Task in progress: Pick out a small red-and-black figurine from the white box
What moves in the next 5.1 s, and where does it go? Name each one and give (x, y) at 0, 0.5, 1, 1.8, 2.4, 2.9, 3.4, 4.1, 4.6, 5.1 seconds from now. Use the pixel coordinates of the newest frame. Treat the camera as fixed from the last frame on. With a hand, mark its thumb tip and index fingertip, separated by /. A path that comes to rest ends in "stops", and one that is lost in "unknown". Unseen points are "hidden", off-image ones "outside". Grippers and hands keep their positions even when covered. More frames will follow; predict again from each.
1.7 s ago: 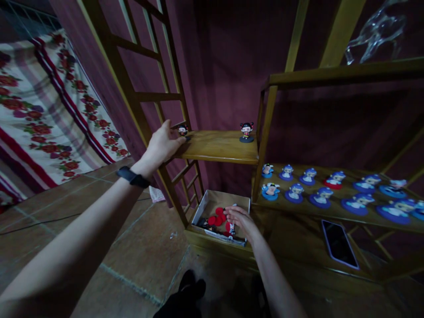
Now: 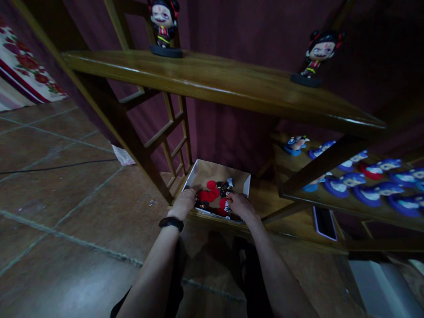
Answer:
small red-and-black figurine: (201, 204) (201, 204) (201, 204) (201, 204) (201, 197) (201, 191) (215, 187) (221, 185) stops
dark round figurine base: hidden (194, 187) (193, 186) (187, 184) (185, 182) (186, 184) (204, 188) (213, 190) stops
left hand: (193, 201)/(199, 192) (199, 195)/(200, 185) (192, 191)/(196, 180) (190, 178)/(190, 177) (185, 173)/(189, 174) (184, 176)/(189, 176) (203, 183)/(206, 181) (212, 185)/(215, 183) (212, 187)/(213, 184) (212, 183)/(211, 184)
right hand: (229, 201)/(226, 198) (230, 195)/(226, 197) (210, 202)/(207, 202) unknown

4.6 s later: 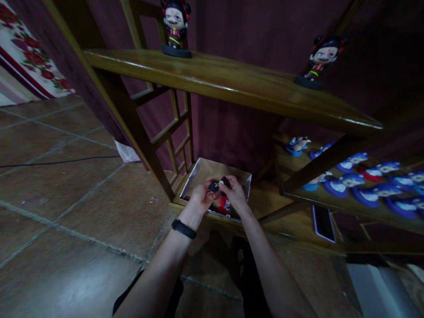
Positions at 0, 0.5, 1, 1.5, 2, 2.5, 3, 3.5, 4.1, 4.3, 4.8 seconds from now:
dark round figurine base: (213, 187) (215, 187) (217, 183) (216, 185) (218, 181) (219, 181) (220, 181) (223, 182) (219, 187) (222, 189) (221, 191)
left hand: (214, 185)/(215, 182) (214, 181)/(212, 182) (216, 181)/(214, 182) (217, 179)/(212, 184) (221, 183)/(217, 182) (221, 184)/(218, 182) (221, 185)/(218, 183) (224, 187)/(223, 185) (218, 185)/(215, 185) (220, 187)/(217, 185) (221, 184)/(220, 184)

